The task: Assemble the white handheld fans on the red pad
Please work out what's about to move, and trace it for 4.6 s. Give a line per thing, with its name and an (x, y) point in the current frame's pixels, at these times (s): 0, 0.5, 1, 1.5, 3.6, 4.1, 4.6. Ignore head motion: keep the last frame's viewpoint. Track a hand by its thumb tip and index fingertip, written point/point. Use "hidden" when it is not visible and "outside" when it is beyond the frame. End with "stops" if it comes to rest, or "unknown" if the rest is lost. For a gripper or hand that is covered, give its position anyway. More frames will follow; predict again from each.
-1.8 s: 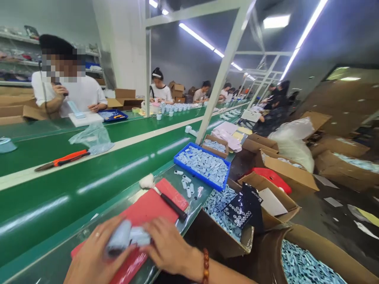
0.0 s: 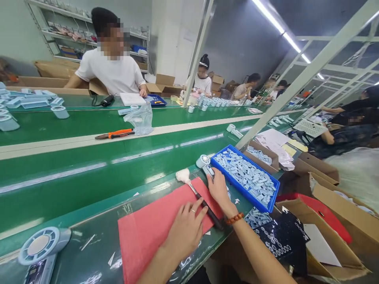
white handheld fan: (235, 131) (235, 131) (235, 131) (235, 131) (235, 131) (245, 144) (264, 166)
left hand: (200, 223)/(208, 208) (202, 226)/(207, 209) (209, 228)/(209, 212) (201, 222)/(208, 210) unknown

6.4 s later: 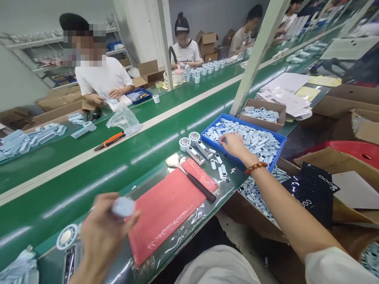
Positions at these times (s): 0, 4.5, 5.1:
right hand: (215, 139)/(219, 141) (170, 227)/(169, 215) (175, 227)/(168, 213)

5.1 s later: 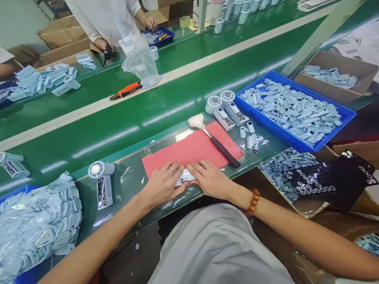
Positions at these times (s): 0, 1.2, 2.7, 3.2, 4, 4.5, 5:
white handheld fan: (185, 176) (204, 111) (207, 117) stops
white handheld fan: hidden outside hidden (175, 152) (181, 161) (176, 159) (176, 163)
small pale blue fan cover plate: hidden hidden hidden hidden (273, 106) (201, 164) (188, 165)
left hand: (188, 182)/(185, 167) (203, 144)/(209, 144) unknown
right hand: (191, 180)/(185, 167) (208, 124)/(212, 123) (187, 173)/(187, 175) (170, 164)/(171, 160) (269, 100)/(271, 107) (201, 167)/(197, 162) (189, 168)/(183, 164)

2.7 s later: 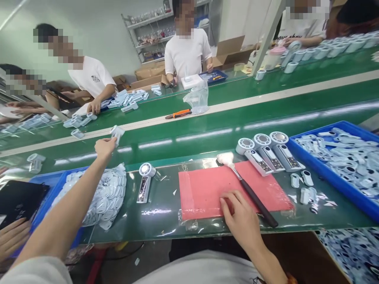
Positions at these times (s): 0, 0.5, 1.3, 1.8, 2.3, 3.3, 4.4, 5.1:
white handheld fan: hidden (221, 172) (222, 183) (221, 179) (219, 183) (214, 182) hidden hidden
small pale blue fan cover plate: hidden hidden (352, 159) (245, 192) (228, 189) (221, 186) hidden hidden
right hand: (223, 197)/(221, 199) (210, 181)/(209, 178) (345, 150)/(349, 159) (246, 196)/(242, 189) (228, 192)/(223, 186) (221, 185)/(225, 187) (221, 186)/(226, 184) unknown

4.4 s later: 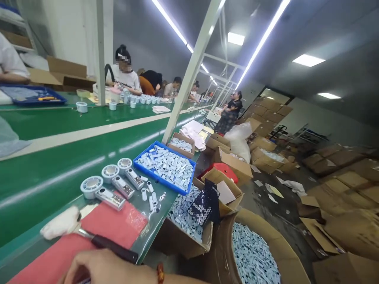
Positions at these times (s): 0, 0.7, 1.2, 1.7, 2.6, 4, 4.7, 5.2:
white handheld fan: hidden hidden outside outside (85, 218) (96, 225) stops
small pale blue fan cover plate: hidden hidden hidden hidden hidden (153, 189) outside outside

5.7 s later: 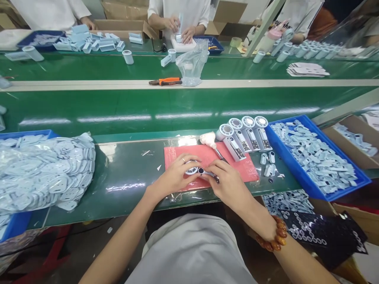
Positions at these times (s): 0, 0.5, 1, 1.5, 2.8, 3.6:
white handheld fan: (197, 171) (200, 172) (208, 172) (213, 176) (203, 180) (187, 165)
small pale blue fan cover plate: (204, 172) (205, 173) (213, 175) (216, 177) (203, 180) (189, 173)
left hand: (200, 174)/(204, 169) (200, 172)/(205, 169) (213, 177)/(209, 176) (205, 175)/(212, 178) (202, 185)/(202, 173) (189, 179)/(172, 157)
right hand: (205, 173)/(202, 174) (208, 172)/(206, 173) (210, 173)/(217, 177) (211, 178)/(211, 171) (204, 185)/(200, 173) (196, 186)/(191, 166)

